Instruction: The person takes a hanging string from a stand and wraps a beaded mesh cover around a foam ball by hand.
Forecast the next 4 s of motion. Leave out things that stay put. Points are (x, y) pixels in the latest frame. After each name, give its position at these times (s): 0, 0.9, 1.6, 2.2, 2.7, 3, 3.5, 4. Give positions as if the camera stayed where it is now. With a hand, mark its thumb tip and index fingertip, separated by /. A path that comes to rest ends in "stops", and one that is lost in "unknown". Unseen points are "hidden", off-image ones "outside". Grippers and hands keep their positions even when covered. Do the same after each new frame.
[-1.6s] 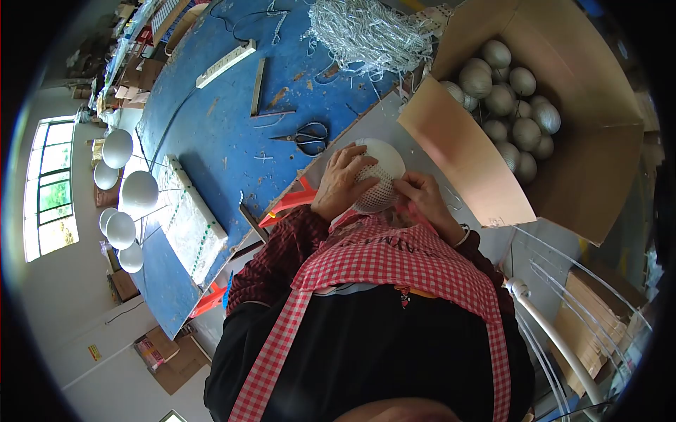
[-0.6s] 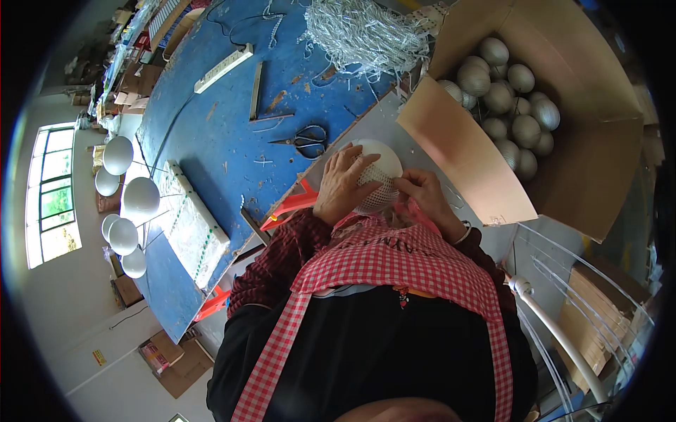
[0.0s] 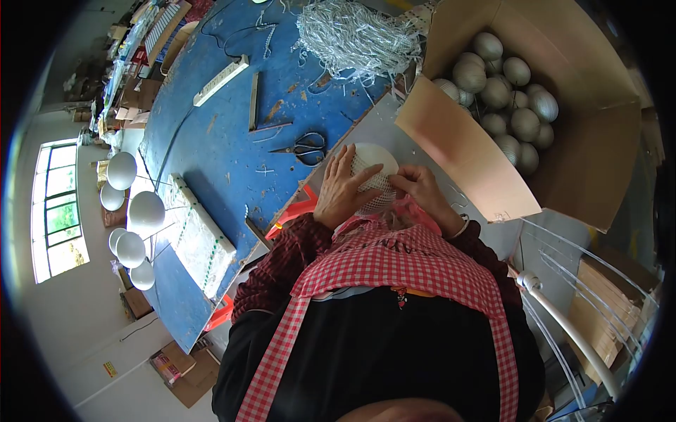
white foam ball with beaded mesh: (371, 177) (366, 179) (365, 180) (366, 183) (370, 185) (384, 190) (344, 175) (348, 196)
left hand: (376, 192)/(378, 165) (365, 186)/(372, 164) (363, 191)/(366, 165) (365, 186)/(368, 163) (376, 193)/(380, 167) (391, 193)/(394, 162) (360, 187)/(354, 158) (355, 205)/(352, 183)

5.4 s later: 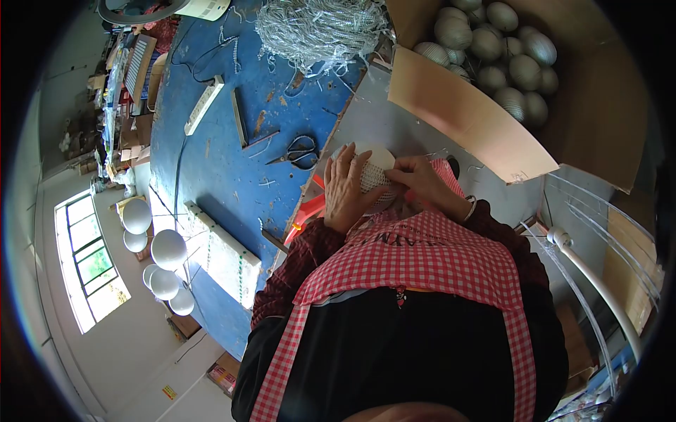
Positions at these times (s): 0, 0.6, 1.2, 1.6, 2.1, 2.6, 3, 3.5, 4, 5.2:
left hand: (378, 185)/(369, 153) (375, 187)/(374, 163) (380, 185)/(369, 149) (367, 192)/(365, 159) (382, 190)/(368, 149) (359, 190)/(359, 169) (367, 193)/(364, 165) (373, 196)/(368, 163) (360, 199)/(363, 171) (364, 197)/(364, 170)
right hand: (387, 173)/(392, 182) (389, 175)/(394, 184) (389, 174)/(393, 182) (383, 180)/(388, 189) (382, 177)/(385, 186) (382, 183)/(385, 191) stops

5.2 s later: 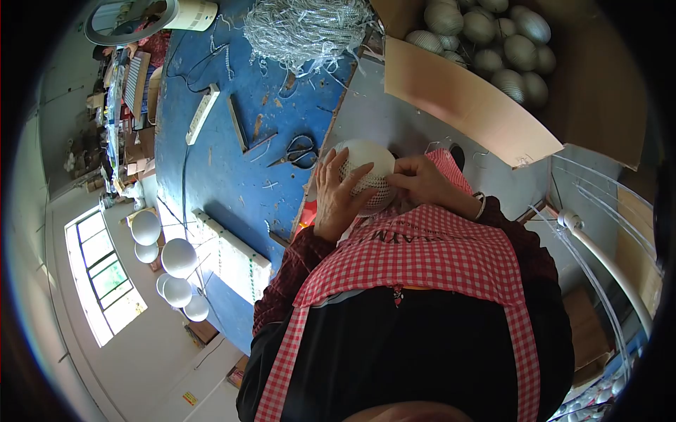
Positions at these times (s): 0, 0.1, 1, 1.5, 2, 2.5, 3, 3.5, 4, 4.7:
left hand: (371, 192)/(369, 164) (367, 192)/(368, 165) (348, 187)/(342, 163) (353, 188)/(353, 164) (374, 194)/(372, 168) (365, 192)/(362, 168) (360, 185)/(353, 156) (360, 187)/(361, 163) (367, 184)/(363, 153) (368, 183)/(357, 147)
right hand: (388, 180)/(392, 186) (388, 178)/(392, 184) (381, 178)/(389, 185) (388, 174)/(394, 181) (387, 175)/(392, 180) (385, 168)/(393, 173) (381, 167)/(386, 171) stops

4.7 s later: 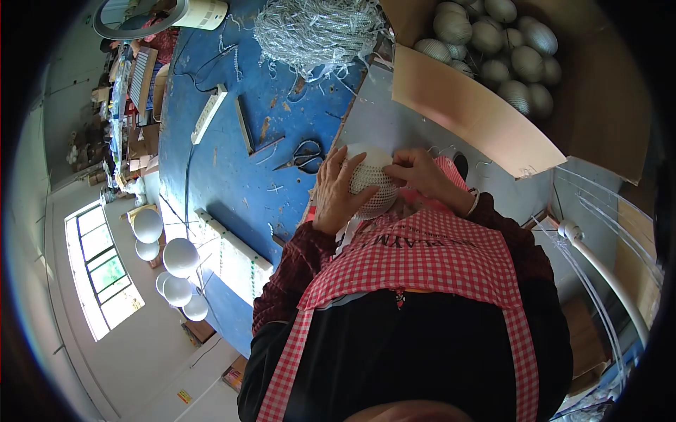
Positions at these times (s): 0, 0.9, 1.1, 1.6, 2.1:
left hand: (371, 188)/(361, 153) (372, 186)/(372, 164) (374, 185)/(373, 159) (370, 183)/(369, 157) (371, 183)/(374, 162)

